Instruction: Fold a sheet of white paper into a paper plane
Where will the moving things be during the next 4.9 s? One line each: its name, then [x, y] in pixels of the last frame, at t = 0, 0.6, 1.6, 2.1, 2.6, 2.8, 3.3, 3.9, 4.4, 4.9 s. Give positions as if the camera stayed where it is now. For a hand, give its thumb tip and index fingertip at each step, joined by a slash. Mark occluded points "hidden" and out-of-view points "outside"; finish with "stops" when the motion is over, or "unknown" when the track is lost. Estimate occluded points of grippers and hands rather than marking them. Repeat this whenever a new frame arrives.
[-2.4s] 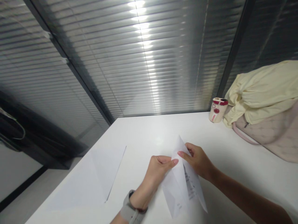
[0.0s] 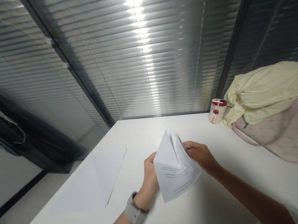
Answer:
folded white printed paper: [175, 167] [176, 162] [185, 182] [180, 174] [181, 177] [181, 176] [184, 176] [178, 179] [179, 184] [179, 184]
left hand: [171, 158]/[167, 162] [174, 162]/[172, 164] [174, 161]/[174, 164] [173, 185]/[174, 173] [172, 182]/[179, 172] [172, 180]/[180, 172] [181, 176]/[184, 161] [187, 190]/[179, 158] [186, 202]/[176, 161] outside/[177, 181]
right hand: [184, 152]/[183, 152] [180, 156]/[180, 157] [190, 153]/[185, 154] [194, 196]/[189, 189] [195, 203]/[189, 200] [197, 207]/[189, 200] [196, 203]/[186, 201] [184, 184]/[173, 168] [187, 201]/[174, 173] [189, 207]/[175, 168]

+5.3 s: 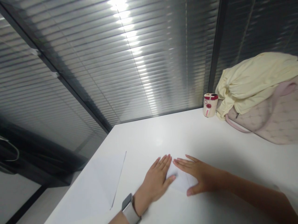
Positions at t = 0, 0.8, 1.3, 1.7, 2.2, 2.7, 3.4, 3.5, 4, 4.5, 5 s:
folded white printed paper: [181, 179] [183, 172] [187, 175] [191, 176] [190, 177] [189, 175] [185, 174] [183, 171] [187, 167] [185, 155] [183, 164]
left hand: [175, 178]/[174, 159] [182, 181]/[181, 157] [189, 200]/[185, 169] [189, 189]/[187, 173] [191, 195]/[189, 175] [188, 187]/[187, 173] [179, 174]/[185, 167] [185, 185]/[186, 167] [173, 155]/[176, 154] [170, 146]/[171, 150] [170, 150]/[170, 159]
right hand: [190, 198]/[175, 163] [189, 179]/[183, 158] [192, 177]/[185, 162] [200, 194]/[185, 168] [197, 194]/[184, 170] [198, 190]/[185, 169] [194, 181]/[184, 168] [191, 174]/[184, 169] [187, 152]/[187, 139] [196, 151]/[192, 152] [185, 149]/[183, 152]

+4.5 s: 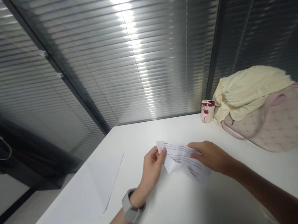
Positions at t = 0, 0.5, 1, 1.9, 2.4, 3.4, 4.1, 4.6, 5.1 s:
folded white printed paper: [182, 159] [180, 168] [182, 171] [191, 185] [189, 187] [192, 189] [190, 182] [188, 180] [182, 175]
left hand: [167, 149]/[168, 153] [167, 154]/[167, 162] [168, 157]/[171, 167] [173, 166]/[171, 169] [179, 170]/[175, 175] [184, 165]/[185, 170] [169, 156]/[169, 158] [172, 158]/[173, 160] [169, 155]/[170, 156]
right hand: [192, 155]/[188, 157] [181, 153]/[180, 156] [176, 157]/[173, 156] [179, 159]/[177, 157] [182, 161]/[182, 165] [179, 151]/[183, 157] [182, 158]/[180, 161] [184, 158]/[178, 158] [183, 156]/[176, 157]

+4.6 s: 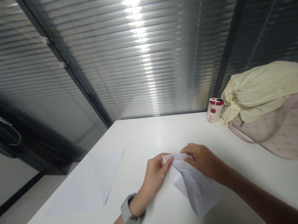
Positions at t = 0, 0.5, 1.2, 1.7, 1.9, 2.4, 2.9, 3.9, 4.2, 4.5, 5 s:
folded white printed paper: [191, 182] [184, 176] [184, 179] [183, 176] [179, 174] [185, 187] [182, 190] [179, 190] [181, 190] [182, 191] [184, 191]
left hand: [175, 158]/[175, 159] [172, 154]/[173, 155] [175, 159]/[178, 154] [170, 153]/[175, 157] [168, 152]/[174, 155] [167, 151]/[174, 150] [168, 152]/[174, 153] [173, 156]/[172, 160] [171, 155]/[170, 161] [170, 154]/[171, 159] [170, 154]/[171, 155]
right hand: [187, 158]/[181, 158] [186, 156]/[179, 157] [182, 157]/[180, 160] [185, 159]/[174, 153] [184, 162]/[173, 154] [183, 158]/[173, 155] [176, 159]/[175, 163] [173, 170]/[183, 170] [174, 173]/[186, 171] stops

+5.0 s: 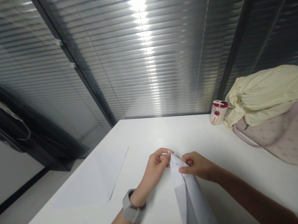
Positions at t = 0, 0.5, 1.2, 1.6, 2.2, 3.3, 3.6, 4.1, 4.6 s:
left hand: [174, 153]/[174, 155] [171, 151]/[174, 154] [175, 155]/[173, 156] [179, 161]/[176, 163] [179, 162]/[177, 162] [178, 157]/[171, 168] [177, 157]/[169, 168] [175, 154]/[172, 165] [173, 152]/[174, 159]
right hand: [178, 172]/[187, 170] [179, 171]/[188, 168] [177, 167]/[186, 172] [178, 166]/[184, 169] [179, 167]/[185, 168] [178, 170]/[184, 171] stops

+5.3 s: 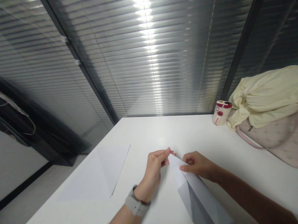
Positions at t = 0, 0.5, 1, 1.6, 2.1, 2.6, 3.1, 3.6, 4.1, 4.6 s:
folded white printed paper: [194, 191] [195, 192] [194, 191] [194, 191] [191, 191] [192, 191] [187, 190] [183, 189] [186, 184] [175, 173]
left hand: [172, 147]/[175, 156] [177, 152]/[172, 163] [174, 149]/[171, 162] [179, 155]/[172, 165] [181, 158]/[177, 160] [180, 159]/[177, 162] [177, 156]/[171, 160] [177, 155]/[175, 157] [180, 157]/[175, 165] [176, 156]/[172, 161]
right hand: [179, 169]/[187, 170] [179, 170]/[187, 169] [179, 170]/[185, 170] [180, 168]/[186, 169] [180, 169]/[185, 170] [180, 165]/[192, 172] [183, 166]/[195, 171] [184, 166]/[195, 172] [184, 162]/[188, 171] [184, 155]/[177, 152]

